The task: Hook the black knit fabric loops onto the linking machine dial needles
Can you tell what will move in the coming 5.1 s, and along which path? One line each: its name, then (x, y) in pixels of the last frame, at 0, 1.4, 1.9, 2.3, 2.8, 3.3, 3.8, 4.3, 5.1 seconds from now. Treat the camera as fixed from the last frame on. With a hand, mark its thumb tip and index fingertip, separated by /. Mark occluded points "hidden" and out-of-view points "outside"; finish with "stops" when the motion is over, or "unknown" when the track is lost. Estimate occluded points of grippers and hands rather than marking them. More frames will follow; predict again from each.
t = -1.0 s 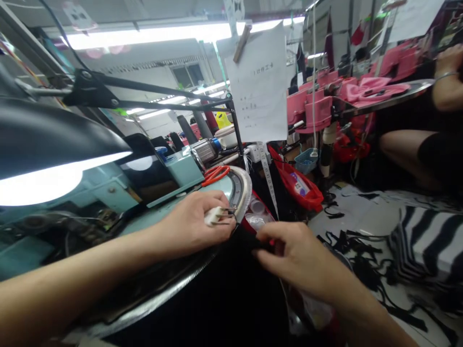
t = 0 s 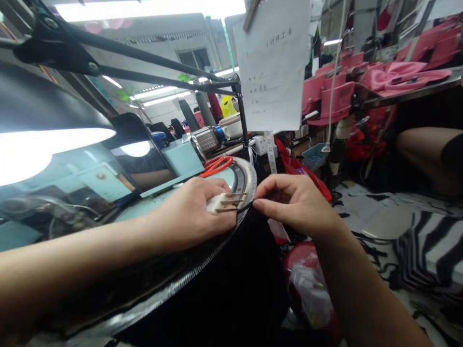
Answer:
white three-pronged hand tool: (221, 202) (233, 184) (237, 178) (238, 175) (238, 174) (252, 170) hidden (35, 340) (59, 316)
black knit fabric: (235, 280) (251, 251) (249, 248) (250, 246) (252, 248) (195, 332) outside outside outside
left hand: (237, 210)/(220, 216) (247, 193)/(232, 197) (253, 186)/(240, 191) (254, 185)/(237, 188) (252, 183)/(237, 187) (255, 182)/(253, 179) unknown
right hand: (252, 209)/(255, 205) (255, 189)/(256, 188) (257, 185)/(258, 186) (256, 185)/(257, 185) (258, 180)/(259, 188) (275, 309)/(264, 309) outside outside outside

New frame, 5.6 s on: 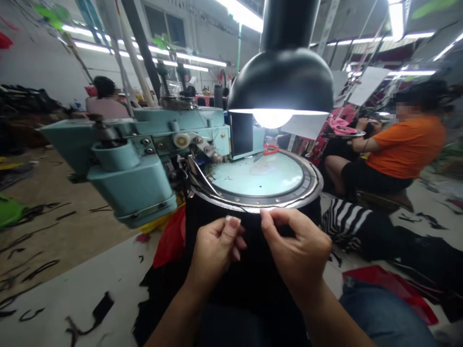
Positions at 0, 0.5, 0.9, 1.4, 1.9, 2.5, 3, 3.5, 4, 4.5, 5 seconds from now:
white three-pronged hand tool: (232, 221) (228, 216) (244, 226) (246, 219) (247, 215) (229, 231) (228, 235) (235, 235) (236, 237) (242, 239) (242, 236)
black knit fabric: (250, 260) (247, 257) (258, 264) (264, 253) (283, 244) (259, 259) (247, 266) (243, 268) (240, 271) (247, 262) (246, 262)
left hand: (240, 215)/(243, 231) (234, 214)/(237, 230) (248, 218)/(249, 233) (258, 220)/(261, 235) (261, 214)/(256, 228) (230, 215)/(236, 205) (226, 212)/(234, 205) (230, 215)/(239, 204) (232, 219)/(240, 210) (236, 219)/(243, 209) (238, 220)/(245, 209)
right hand: (270, 212)/(267, 219) (263, 215)/(261, 222) (267, 213)/(269, 222) (275, 213)/(274, 219) (334, 214)/(338, 219) (286, 231)/(271, 221) (266, 223)/(256, 225) (263, 221)/(255, 223) (261, 229)/(257, 222) (263, 219)/(260, 221) (261, 224)/(260, 221)

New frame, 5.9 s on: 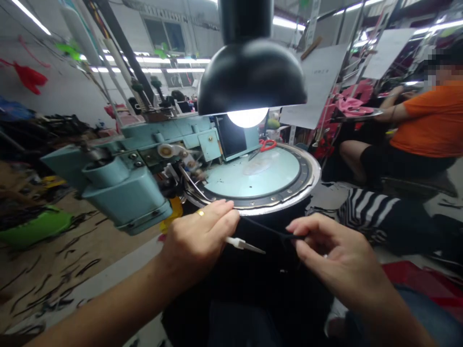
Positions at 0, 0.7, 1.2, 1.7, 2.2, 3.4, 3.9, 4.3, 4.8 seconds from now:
white three-pronged hand tool: (241, 244) (239, 243) (244, 248) (258, 246) (248, 240) (260, 241) (255, 241) (255, 239) (247, 236)
black knit fabric: (250, 268) (244, 271) (250, 269) (258, 272) (253, 269) (259, 266) (257, 270) (258, 271) (247, 276)
left hand: (233, 225)/(238, 217) (232, 225)/(237, 213) (238, 226)/(246, 216) (249, 223)/(256, 214) (241, 223)/(246, 212) (255, 222)/(256, 213) (249, 224)/(252, 214) (245, 225)/(253, 215) (241, 223)/(248, 217)
right hand: (303, 238)/(298, 237) (266, 222)/(263, 228) (269, 218)/(267, 222) (277, 218)/(275, 219) (279, 229)/(277, 232) (288, 235)/(288, 238) (268, 228)/(265, 236) (279, 235)/(283, 232) (269, 233)/(262, 223)

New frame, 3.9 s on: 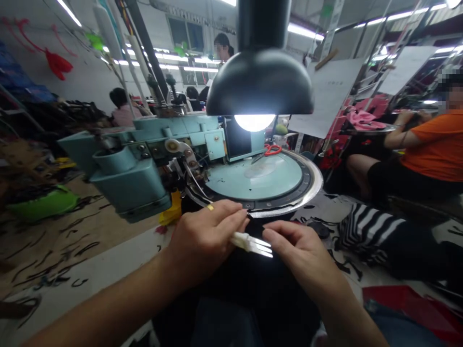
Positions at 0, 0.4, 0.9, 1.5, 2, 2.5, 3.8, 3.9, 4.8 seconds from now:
white three-pronged hand tool: (247, 243) (248, 241) (240, 237) (250, 240) (241, 235) (235, 242) (225, 243) (231, 249) (250, 243)
black knit fabric: (246, 272) (247, 273) (236, 278) (242, 275) (246, 272) (234, 273) (242, 271) (242, 276) (240, 271)
left hand: (244, 225)/(248, 216) (240, 226)/(248, 217) (236, 224)/(243, 218) (245, 224)/(247, 217) (242, 221)/(247, 215) (235, 222)/(242, 214) (243, 231)/(235, 234) (240, 229)/(238, 221) (250, 224)/(255, 217)
right hand: (261, 231)/(258, 240) (272, 240)/(277, 238) (263, 237)/(257, 226) (270, 224)/(265, 223) (279, 219)/(276, 228) (267, 225)/(260, 223) (265, 228)/(263, 222) (266, 227)/(263, 223) (270, 220)/(266, 224)

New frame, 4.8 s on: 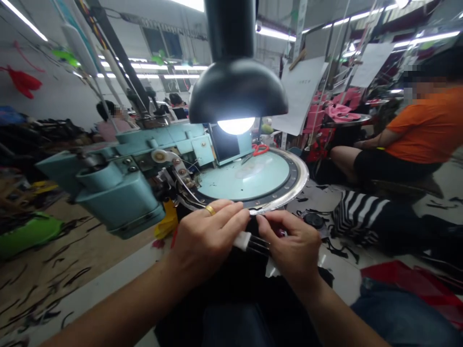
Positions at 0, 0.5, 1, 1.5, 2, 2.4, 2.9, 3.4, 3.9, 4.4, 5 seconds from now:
white three-pronged hand tool: (246, 242) (246, 245) (242, 230) (246, 204) (253, 205) (254, 207) (254, 207) (242, 201) (206, 230) (195, 291) (233, 233)
black knit fabric: (239, 270) (239, 273) (232, 268) (226, 269) (231, 269) (236, 266) (236, 265) (230, 265) (225, 280) (215, 263) (228, 291)
left hand: (244, 223)/(248, 216) (244, 223)/(249, 216) (243, 217)/(247, 214) (238, 206)/(243, 212) (241, 204)/(244, 213) (245, 204)/(250, 210) (244, 204)/(249, 212) (244, 205)/(239, 218) (230, 221)/(230, 207) (211, 278)/(207, 270) (238, 220)/(241, 215)
right hand: (263, 217)/(259, 221) (265, 220)/(261, 224) (260, 219)/(259, 219) (264, 219)/(261, 221) (266, 216)/(262, 220) (267, 216)/(263, 220) (265, 216)/(260, 223) (253, 220)/(251, 219) (289, 273)/(287, 265) (309, 315)/(303, 303) (245, 229)/(246, 227)

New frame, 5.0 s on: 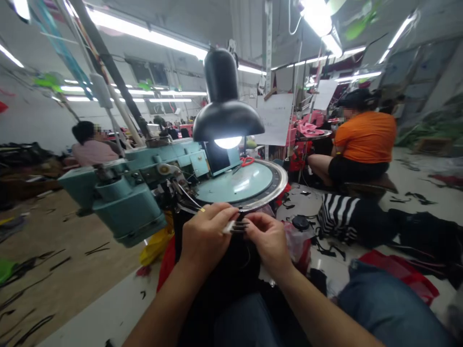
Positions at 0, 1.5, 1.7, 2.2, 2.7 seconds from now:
white three-pronged hand tool: (232, 227) (232, 232) (229, 229) (231, 230) (234, 208)
black knit fabric: (233, 265) (225, 255) (223, 256) (223, 256) (216, 253)
left hand: (235, 215)/(237, 212) (234, 217)/(238, 212) (234, 217)/(237, 215) (233, 216)/(237, 213) (232, 207)/(238, 211)

